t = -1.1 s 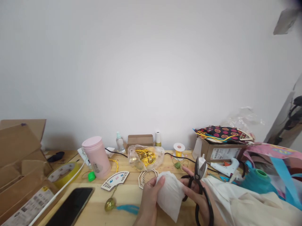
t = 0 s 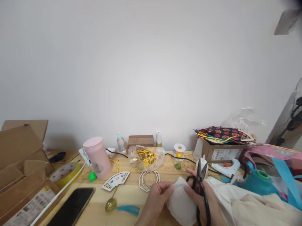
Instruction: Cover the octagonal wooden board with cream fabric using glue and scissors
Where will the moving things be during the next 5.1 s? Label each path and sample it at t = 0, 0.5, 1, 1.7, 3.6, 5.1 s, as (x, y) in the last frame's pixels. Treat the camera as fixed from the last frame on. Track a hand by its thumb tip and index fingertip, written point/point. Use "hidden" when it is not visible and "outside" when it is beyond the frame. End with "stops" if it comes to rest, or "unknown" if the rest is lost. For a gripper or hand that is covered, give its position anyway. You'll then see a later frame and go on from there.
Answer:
fabric-covered octagonal board: (182, 202) (179, 205) (183, 204) (183, 205) (177, 192) (179, 203)
black scissors: (200, 186) (195, 190) (201, 186) (200, 186) (194, 183) (198, 188)
left hand: (175, 187)/(180, 187) (177, 188)/(172, 195) (176, 189)/(180, 191) (177, 188)/(178, 196) (171, 181)/(173, 187) (170, 181)/(179, 185)
right hand: (185, 184)/(187, 169) (180, 190)/(181, 173) (185, 185)/(187, 169) (185, 185)/(187, 169) (182, 188)/(181, 170) (184, 187)/(184, 170)

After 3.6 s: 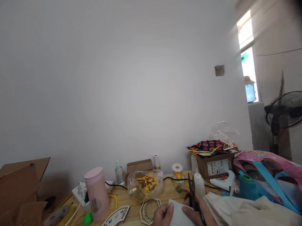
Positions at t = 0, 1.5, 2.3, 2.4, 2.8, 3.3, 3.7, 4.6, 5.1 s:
fabric-covered octagonal board: (180, 215) (182, 225) outside outside (180, 222) outside outside (182, 224) (173, 206)
black scissors: (193, 200) (197, 204) (194, 210) (193, 210) (197, 206) (192, 213) (197, 206) (196, 208) outside
left hand: (172, 203)/(176, 213) (170, 200)/(180, 206) (178, 211)/(178, 214) (178, 211)/(177, 212) (167, 198)/(176, 203) (175, 208)/(174, 214) (176, 207)/(178, 209) (170, 200)/(177, 209) (172, 207)/(171, 196)
right hand: (183, 207)/(180, 189) (184, 205)/(183, 188) (183, 212)/(179, 191) (183, 213)/(179, 191) (184, 207)/(182, 187) (181, 219)/(177, 194) (184, 209)/(182, 190) (184, 210)/(181, 189) (187, 220)/(173, 211)

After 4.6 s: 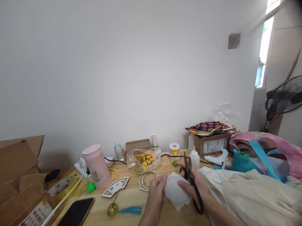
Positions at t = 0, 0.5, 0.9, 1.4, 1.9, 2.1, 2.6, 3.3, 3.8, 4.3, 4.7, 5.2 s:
fabric-covered octagonal board: (177, 191) (170, 177) (172, 174) (161, 172) (168, 177) (171, 180) (172, 191) (172, 198) (174, 195) (173, 195) (173, 193) (170, 189)
black scissors: (190, 178) (181, 197) (195, 174) (192, 176) (192, 177) (194, 174) (190, 180) (189, 180) (191, 178) (190, 178) (190, 177) (189, 181)
left hand: (167, 172)/(172, 179) (168, 178)/(167, 169) (166, 174)/(160, 161) (164, 172)/(160, 165) (171, 177)/(164, 165) (165, 173)/(170, 167) (170, 180)/(172, 175) (173, 182)/(173, 178) (171, 180)/(170, 172) (168, 177)/(168, 174) (167, 176)/(167, 173) (166, 173)/(168, 178)
right hand: (180, 180)/(177, 163) (182, 187)/(169, 181) (183, 170)/(183, 161) (180, 171)/(179, 165) (178, 177)/(180, 168) (181, 175)/(183, 166) (178, 182)/(177, 170) (177, 183)/(177, 170) (179, 179)/(179, 168) (179, 180)/(178, 168) (179, 178)/(179, 167) (179, 183)/(176, 168)

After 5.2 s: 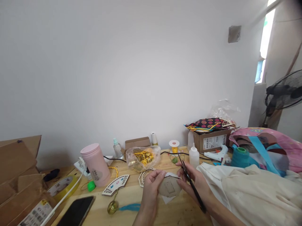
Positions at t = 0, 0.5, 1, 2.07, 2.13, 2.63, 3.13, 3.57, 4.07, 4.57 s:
fabric-covered octagonal board: (169, 186) (172, 192) (173, 192) (169, 180) (167, 179) (156, 173) (158, 175) stops
black scissors: (188, 178) (187, 180) (189, 173) (190, 172) (189, 173) (183, 184) stops
left hand: (165, 171)/(167, 175) (171, 175)/(171, 179) (166, 171)/(173, 175) (173, 178)/(173, 168) (171, 176)/(171, 167) (159, 168)/(155, 158) (163, 171)/(160, 162) (164, 172)/(162, 164) stops
right hand: (179, 180)/(176, 165) (178, 183)/(174, 166) (179, 179)/(178, 164) (179, 173)/(179, 164) (178, 173)/(178, 165) (174, 187)/(171, 181) (176, 183)/(185, 191) (176, 182)/(188, 190) stops

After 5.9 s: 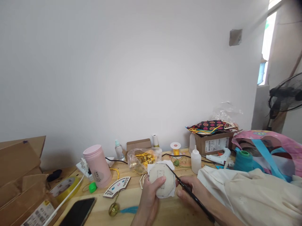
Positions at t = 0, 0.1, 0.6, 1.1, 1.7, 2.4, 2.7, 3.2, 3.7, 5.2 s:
fabric-covered octagonal board: (161, 180) (162, 180) (162, 180) (162, 180) (164, 181) (164, 182) (164, 178) (160, 175) (156, 173) (159, 175)
left hand: (165, 175)/(165, 171) (166, 176)/(164, 168) (167, 175)/(162, 163) (166, 175)/(164, 167) (169, 178)/(166, 171) (169, 178)/(166, 167) (168, 176)/(164, 168) (162, 173)/(157, 163) (158, 170)/(154, 163) (161, 170)/(155, 159)
right hand: (176, 192)/(178, 192) (176, 189)/(181, 194) (177, 187)/(188, 195) (177, 192)/(180, 195) (176, 188)/(182, 194) (176, 185)/(188, 193) (176, 183)/(185, 193) (176, 183)/(184, 192) (176, 188)/(180, 192) (178, 181)/(177, 193)

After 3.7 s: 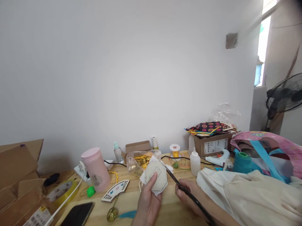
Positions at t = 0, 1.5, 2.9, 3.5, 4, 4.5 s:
fabric-covered octagonal board: (155, 176) (158, 178) stops
left hand: (157, 173)/(154, 166) (160, 173)/(154, 162) stops
right hand: (176, 191)/(180, 195) (177, 184)/(177, 196) (176, 185)/(187, 196) (175, 192)/(180, 196) (175, 185)/(186, 196) (174, 188)/(182, 198)

